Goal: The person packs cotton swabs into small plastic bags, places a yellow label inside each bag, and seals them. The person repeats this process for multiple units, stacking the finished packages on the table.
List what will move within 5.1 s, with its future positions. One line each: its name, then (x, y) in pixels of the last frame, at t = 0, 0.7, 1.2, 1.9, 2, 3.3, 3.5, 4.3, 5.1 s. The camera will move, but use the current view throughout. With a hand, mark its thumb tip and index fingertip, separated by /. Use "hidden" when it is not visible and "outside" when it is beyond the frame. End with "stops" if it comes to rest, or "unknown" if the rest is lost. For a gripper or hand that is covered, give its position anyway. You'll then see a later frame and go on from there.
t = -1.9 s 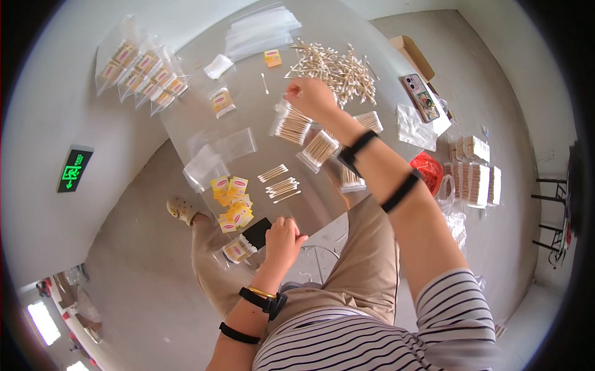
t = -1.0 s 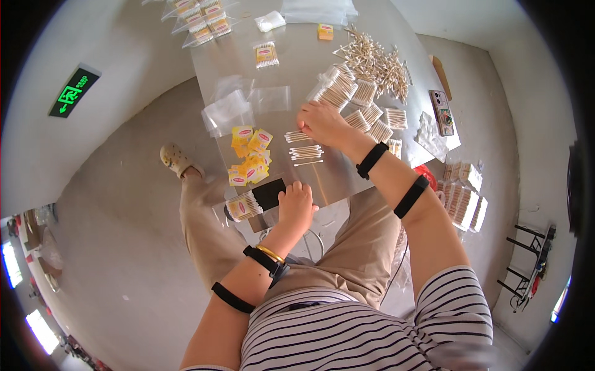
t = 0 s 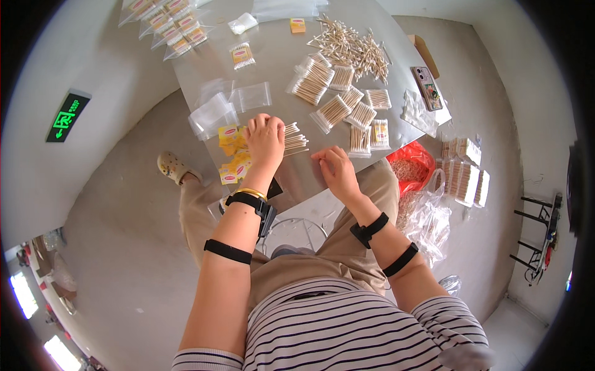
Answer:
row of loose cotton swabs: (293, 139) (285, 142) (281, 147) (287, 143) (288, 141) (285, 143) (284, 143) (280, 144) (258, 188)
left hand: (282, 128)/(279, 124) (284, 159)/(256, 135) unknown
right hand: (323, 162)/(316, 158) (294, 164)/(297, 127) (282, 163)/(286, 128) (291, 165)/(296, 127) (297, 168)/(303, 130) (288, 159)/(294, 121) (285, 159)/(290, 124) (281, 160)/(282, 126) (261, 202)/(255, 173)

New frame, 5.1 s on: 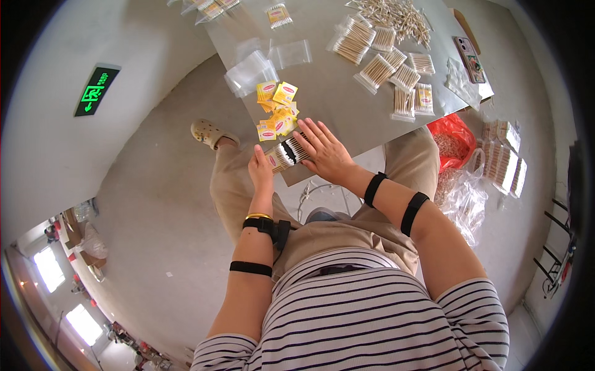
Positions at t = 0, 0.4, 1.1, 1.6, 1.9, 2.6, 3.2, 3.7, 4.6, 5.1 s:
clear zip bag of cotton swabs with yellow label: (277, 159) (277, 159) (275, 159) (276, 159) (270, 162) (278, 160) (277, 159) (278, 157) (271, 160) (264, 164)
row of loose cotton swabs: (297, 147) (295, 150) (287, 153) (285, 155) (291, 152) (290, 156) (291, 153) hidden hidden hidden
left hand: (255, 144)/(268, 153) (254, 145)/(270, 150) (251, 145)/(268, 148) (251, 146)/(267, 151) (241, 153)/(256, 153) (259, 155)/(268, 163) (267, 162)/(275, 160) (276, 150)/(279, 150) (278, 148)/(286, 148) (275, 151)/(279, 149)
right hand: (300, 162)/(295, 131) (296, 164)/(291, 135) (291, 166)/(284, 138) (286, 173)/(282, 140) (295, 169)/(297, 131) (290, 178)/(293, 138) (304, 167)/(302, 133) (304, 159)/(297, 136) (297, 162)/(289, 141) (288, 167)/(279, 146)

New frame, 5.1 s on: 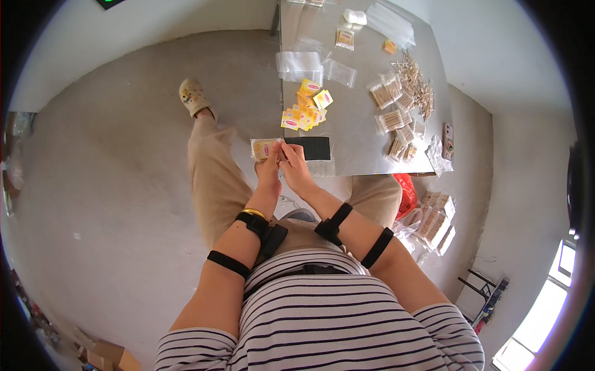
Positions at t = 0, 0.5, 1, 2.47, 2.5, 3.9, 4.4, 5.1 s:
clear zip bag of cotton swabs with yellow label: (266, 149) (233, 132) (264, 170) (365, 245) (365, 246) (353, 240) (347, 236) (346, 254)
single wooden cotton swab: hidden hidden hidden (395, 266) (394, 266) (396, 257) (411, 263) (402, 269)
left hand: (275, 142)/(274, 143) (230, 125)/(234, 121) (248, 164)/(282, 147) (364, 254)/(374, 223) (364, 255)/(374, 224) (354, 251)/(358, 216) (340, 279)/(351, 211) (351, 279)/(355, 237)
right hand: (280, 162)/(279, 140) (278, 152)/(270, 137) (301, 205)/(303, 193) (407, 266)/(401, 257) (407, 266)/(401, 257) (398, 260)/(406, 251) (417, 268)/(412, 258) (411, 269)/(407, 261)

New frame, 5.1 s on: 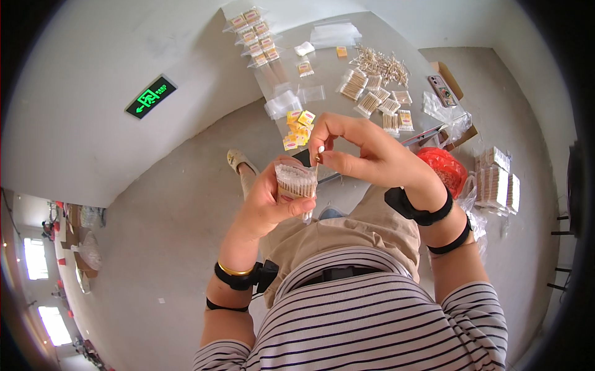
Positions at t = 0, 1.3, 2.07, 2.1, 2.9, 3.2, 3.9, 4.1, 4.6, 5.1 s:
clear zip bag of cotton swabs with yellow label: (296, 184) (303, 156) (306, 139) (307, 139) (322, 167) (327, 175) (328, 174) (325, 175) (322, 177) (321, 181)
single wooden cotton swab: hidden hidden (393, 89) (397, 91) (378, 135) (368, 159) (359, 162) (363, 161) (362, 163) (354, 169)
left hand: (313, 204)/(302, 171) (319, 161)/(304, 142) (318, 145)/(305, 127) (319, 145)/(306, 127) (330, 165)/(317, 147) (327, 174)/(320, 156) (324, 178)/(320, 160) (328, 177)/(318, 162) (329, 178)/(314, 164) (325, 183)/(313, 167)
right hand: (326, 159)/(320, 155) (440, 144)/(441, 141) (394, 91)/(395, 91) (397, 92)/(397, 92) (397, 127)/(401, 121) (381, 160)/(389, 147) (377, 169)/(382, 156) (381, 166)/(388, 153) (381, 166)/(394, 156) (373, 173)/(381, 162)

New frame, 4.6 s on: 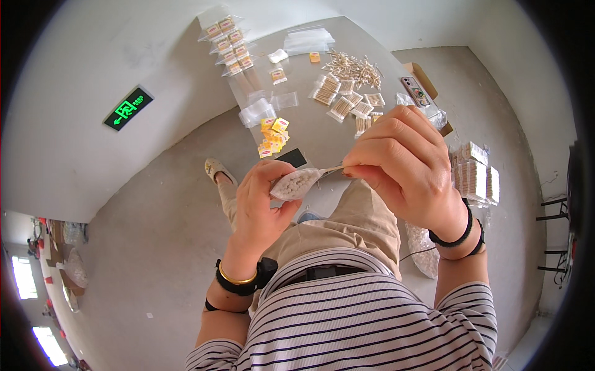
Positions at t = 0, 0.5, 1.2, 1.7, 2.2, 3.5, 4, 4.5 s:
clear zip bag of cotton swabs with yellow label: (296, 184) (295, 187) (287, 185) (283, 183) (281, 180) (291, 189) stops
single wooden cotton swab: (331, 169) (324, 175) (314, 177) (305, 170) (299, 169) hidden hidden hidden
left hand: (302, 184)/(287, 171) (299, 189)/(286, 174) (301, 190)/(282, 171) (305, 199)/(285, 168) (301, 198)/(288, 167) (303, 199)/(299, 171) (303, 201)/(303, 172) (302, 197)/(298, 169)
right hand: (351, 171)/(361, 160) (343, 177)/(350, 166) (323, 169)/(329, 163) (310, 151)/(314, 145) (311, 164)/(298, 153) (321, 191)/(308, 179) (310, 207)/(286, 186) (319, 191)/(310, 178)

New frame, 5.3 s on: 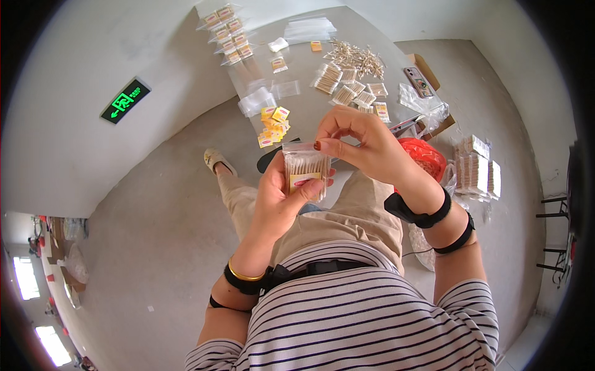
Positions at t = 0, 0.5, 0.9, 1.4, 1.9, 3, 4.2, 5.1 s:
clear zip bag of cotton swabs with yellow label: (306, 170) (305, 160) (306, 161) (315, 157) (317, 151) (285, 132) (276, 142) (313, 137)
left hand: (321, 178)/(313, 148) (309, 170)/(303, 147) (301, 160)/(300, 148) (316, 168)/(310, 144) (318, 160)/(316, 140) (263, 119)/(277, 116) (259, 120)/(283, 100) (320, 142)/(316, 129)
right hand: (319, 148)/(319, 143) (324, 149)/(324, 146) (326, 148)/(323, 136) (331, 164)/(325, 141) (334, 147)/(332, 139) (316, 143)/(311, 134) (314, 182)/(324, 158) (329, 136)/(327, 127)

